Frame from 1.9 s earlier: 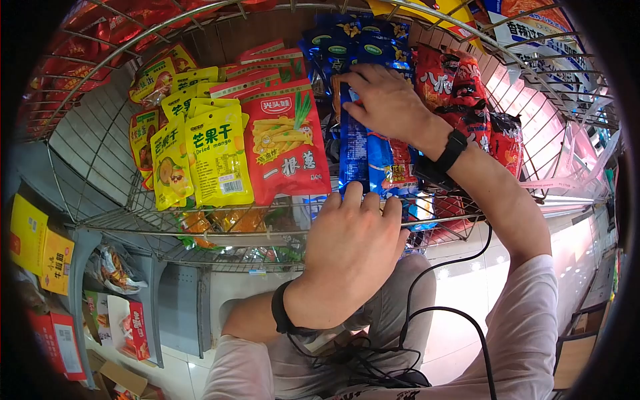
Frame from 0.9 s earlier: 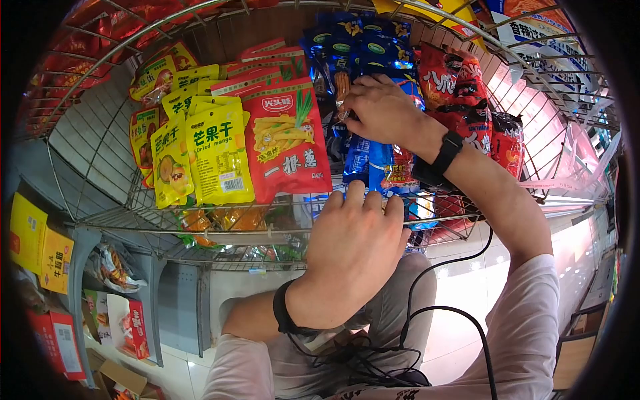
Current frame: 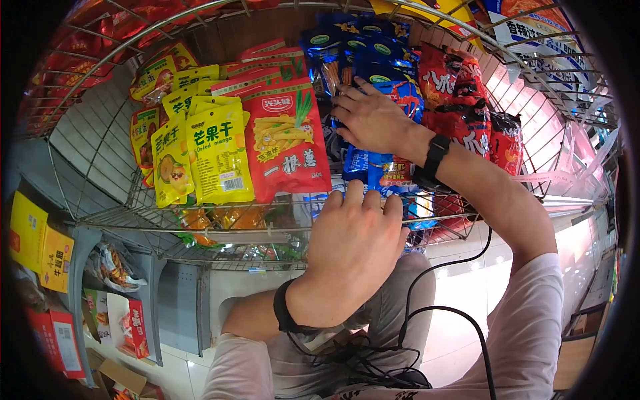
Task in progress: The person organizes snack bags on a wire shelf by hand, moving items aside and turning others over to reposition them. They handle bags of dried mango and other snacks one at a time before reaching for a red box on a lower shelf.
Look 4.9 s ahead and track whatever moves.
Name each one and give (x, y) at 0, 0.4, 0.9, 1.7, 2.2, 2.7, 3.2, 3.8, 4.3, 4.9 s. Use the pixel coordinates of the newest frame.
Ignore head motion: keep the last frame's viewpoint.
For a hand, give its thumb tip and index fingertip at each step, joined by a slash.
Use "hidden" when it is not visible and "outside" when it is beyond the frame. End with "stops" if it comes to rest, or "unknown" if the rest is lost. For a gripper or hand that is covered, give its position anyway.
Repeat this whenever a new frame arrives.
left hand: (400, 229)/(381, 216) (399, 230)/(380, 217) (396, 231)/(382, 214) (441, 328)/(459, 290) (446, 329)/(458, 338) (420, 346)/(436, 333) (430, 317)/(438, 318) (423, 358)/(440, 319) (417, 392)/(432, 317) outside/(418, 332)

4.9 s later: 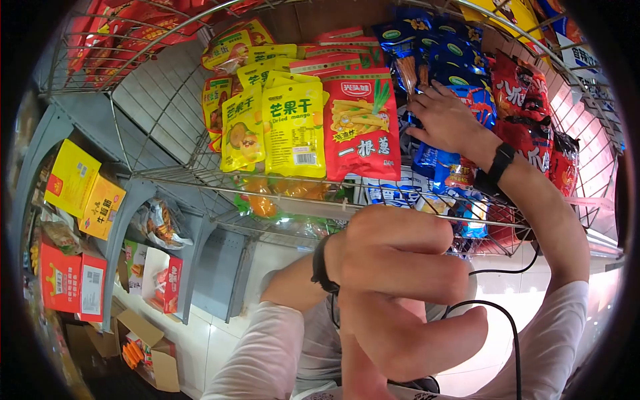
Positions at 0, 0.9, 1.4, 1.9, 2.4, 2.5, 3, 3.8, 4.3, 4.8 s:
left hand: (395, 396)/(481, 315) (458, 353)/(463, 308) (474, 252)/(479, 241) (466, 239)/(471, 210) stops
right hand: (412, 130)/(415, 108) (413, 129)/(415, 108) (413, 128)/(415, 109) (416, 132)/(410, 113) (417, 132)/(412, 105) (417, 129)/(417, 101) (413, 122)/(413, 103) (466, 76)/(481, 68) (468, 82)/(484, 72) (445, 64)/(453, 39)

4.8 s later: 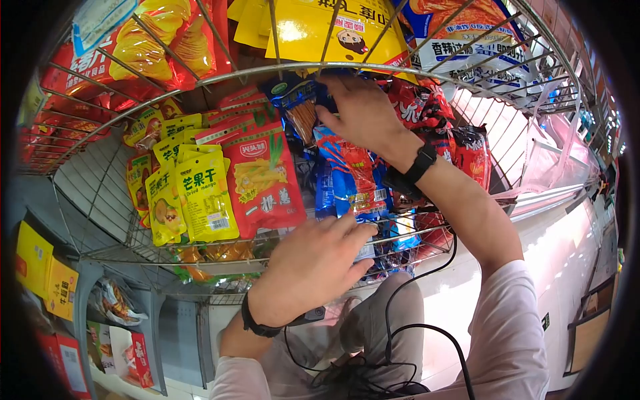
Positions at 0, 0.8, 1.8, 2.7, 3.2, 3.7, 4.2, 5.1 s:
yellow flatbread snack bag with cartoon face: (335, 28) (335, 28) (335, 28) (335, 28) (335, 28) (335, 28) (336, 21) (330, 15)
right hand: (323, 107)/(329, 80) (314, 128)/(293, 71) (313, 133)/(290, 73) (318, 129)/(298, 73) (320, 127)/(296, 79) (355, 96)/(334, 111) (381, 68)/(344, 101) (368, 66)/(360, 107)

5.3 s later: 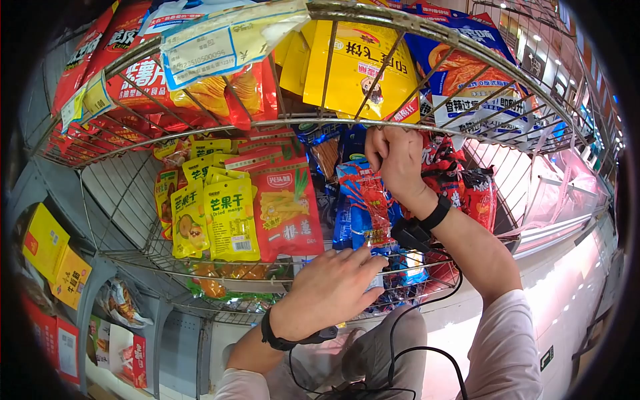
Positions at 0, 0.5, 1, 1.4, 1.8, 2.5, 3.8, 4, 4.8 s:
right hand: (387, 120)/(380, 150) (386, 122)/(392, 155) (387, 107)/(383, 147) (388, 114)/(386, 153) (412, 127)/(393, 155) (422, 118)/(394, 154) (416, 110)/(394, 153) (416, 106)/(393, 149) (414, 117)/(383, 157)

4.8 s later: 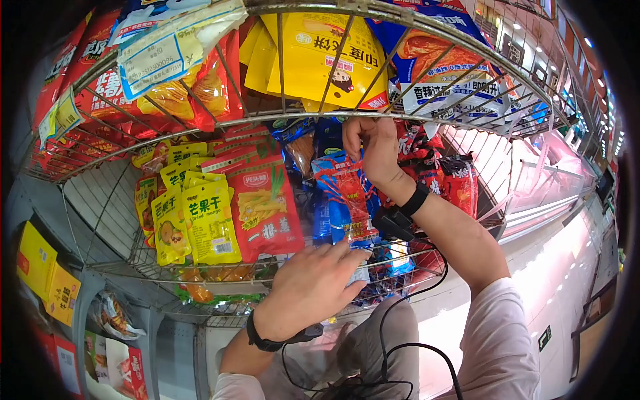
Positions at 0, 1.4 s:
right hand: (384, 107)/(355, 149) (310, 219)/(325, 213)

